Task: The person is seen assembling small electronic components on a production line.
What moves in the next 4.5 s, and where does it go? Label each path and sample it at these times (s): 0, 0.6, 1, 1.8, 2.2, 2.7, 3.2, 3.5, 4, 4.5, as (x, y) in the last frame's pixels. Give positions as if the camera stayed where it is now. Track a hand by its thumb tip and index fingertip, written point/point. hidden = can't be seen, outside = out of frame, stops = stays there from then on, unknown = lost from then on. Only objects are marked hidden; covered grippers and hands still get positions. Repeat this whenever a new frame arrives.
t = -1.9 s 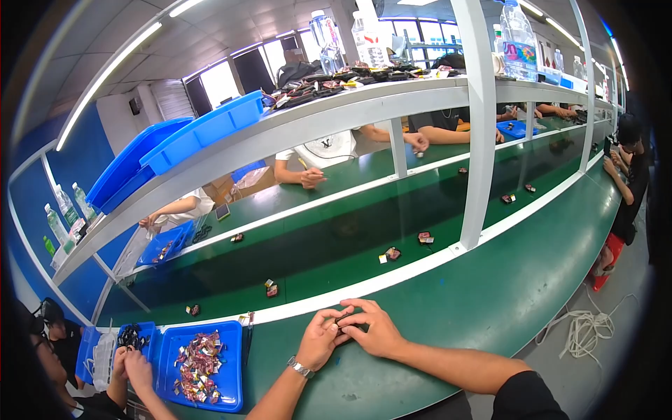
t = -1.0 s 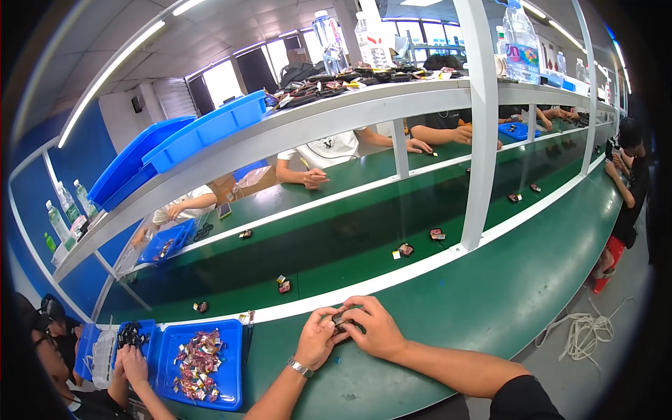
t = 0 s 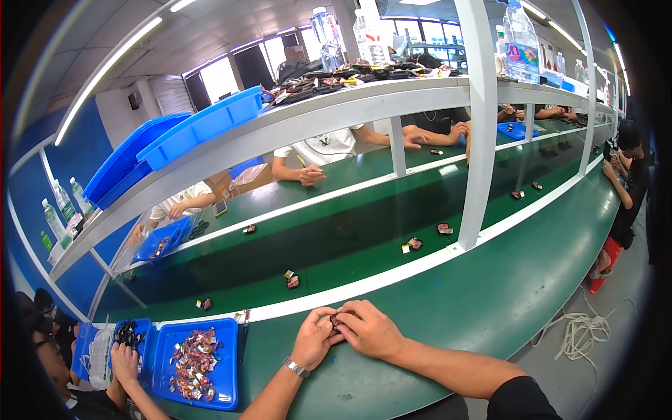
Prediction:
small black electronic module with battery: (336, 321) (336, 323) (338, 320) (341, 328) (395, 290) (454, 252) (477, 256) stops
small black electronic module with battery: (415, 244) (415, 244) (415, 244) (415, 244) (415, 244) (415, 244) (357, 298) (326, 324) (385, 334) (376, 318)
right hand: (343, 327)/(341, 319) (343, 327)/(342, 320) (345, 328)/(340, 322) (348, 326)/(346, 321) (396, 286)/(397, 283) (457, 255)/(455, 244) (430, 235)/(427, 222) (355, 318)/(334, 290) (345, 329)/(326, 322) (340, 327)/(333, 317)

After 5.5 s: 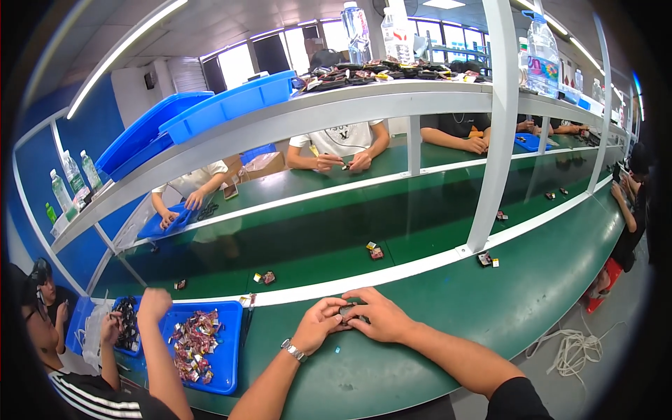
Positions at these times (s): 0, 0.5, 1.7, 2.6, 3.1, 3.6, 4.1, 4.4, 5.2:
small black electronic module with battery: (348, 313) (353, 310) (351, 307) (350, 305) (341, 311) (339, 306) (372, 254) (394, 251) (394, 251)
small black electronic module with battery: (376, 253) (376, 253) (376, 253) (376, 253) (376, 253) (376, 253) (376, 253) (367, 268) (345, 305)
left hand: (340, 316)/(345, 305) (337, 313)/(341, 303) (331, 313)/(332, 303) (332, 309)/(333, 299) (336, 310)/(339, 300) (337, 310)/(339, 300) (336, 305)/(337, 291) (342, 306)/(343, 295) (315, 281)/(334, 291)
right hand: (352, 324)/(346, 318) (346, 320)/(343, 315) (345, 321)/(338, 312) (345, 316)/(340, 306) (348, 314)/(345, 306) (345, 315)/(344, 304) (373, 255)/(376, 246) (417, 235)/(430, 227) (350, 300)/(347, 273)

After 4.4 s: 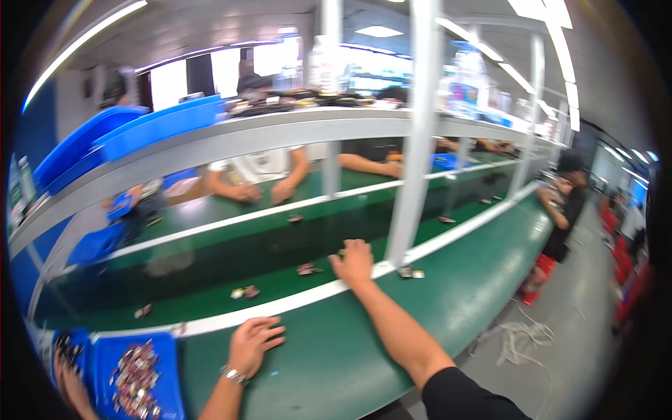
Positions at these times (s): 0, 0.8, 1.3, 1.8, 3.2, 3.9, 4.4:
small black electronic module with battery: (318, 278) (269, 324) (262, 329) (259, 330) (269, 328) (274, 326) (274, 321)
left hand: (268, 331)/(268, 321) (238, 309)/(258, 317) (262, 324)/(266, 309) (264, 326)/(265, 315) (268, 334)/(265, 319) (261, 330)/(262, 319) (259, 329)/(258, 319)
right hand: (333, 256)/(345, 247) (275, 325)/(267, 298) (281, 329)/(263, 308) (277, 328)/(274, 322) (275, 337)/(272, 333) (271, 333)/(268, 328) (268, 334)/(262, 328)

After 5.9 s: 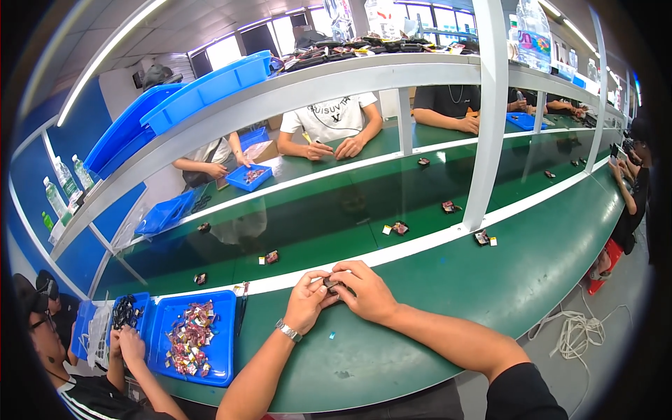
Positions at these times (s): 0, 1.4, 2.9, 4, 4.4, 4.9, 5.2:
small black electronic module with battery: (331, 283) (345, 294) (387, 232) stops
small black electronic module with battery: (399, 228) (399, 228) (435, 215) (330, 295) (334, 294) stops
left hand: (326, 286)/(328, 275) (325, 287)/(328, 279) (335, 286)/(339, 273) (335, 290)/(341, 276) (338, 294)/(344, 281) stops
right hand: (339, 289)/(334, 281) (334, 295)/(335, 287) (434, 219)/(442, 206) (354, 296)/(341, 282) (355, 300)/(352, 293) (347, 298)/(346, 296) (350, 302)/(349, 298)

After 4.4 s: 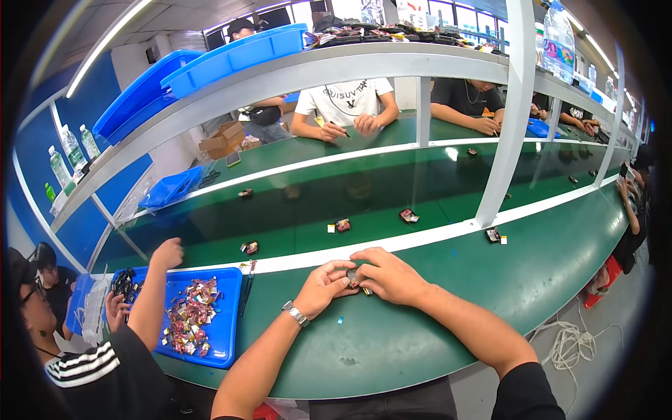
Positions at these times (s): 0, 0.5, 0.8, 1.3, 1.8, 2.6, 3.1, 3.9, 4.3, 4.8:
right hand: (365, 286)/(363, 278) (357, 284)/(356, 281) (361, 288)/(359, 284) (357, 283)/(355, 278) (354, 283)/(349, 277) (351, 284)/(344, 275) (354, 280)/(354, 273) stops

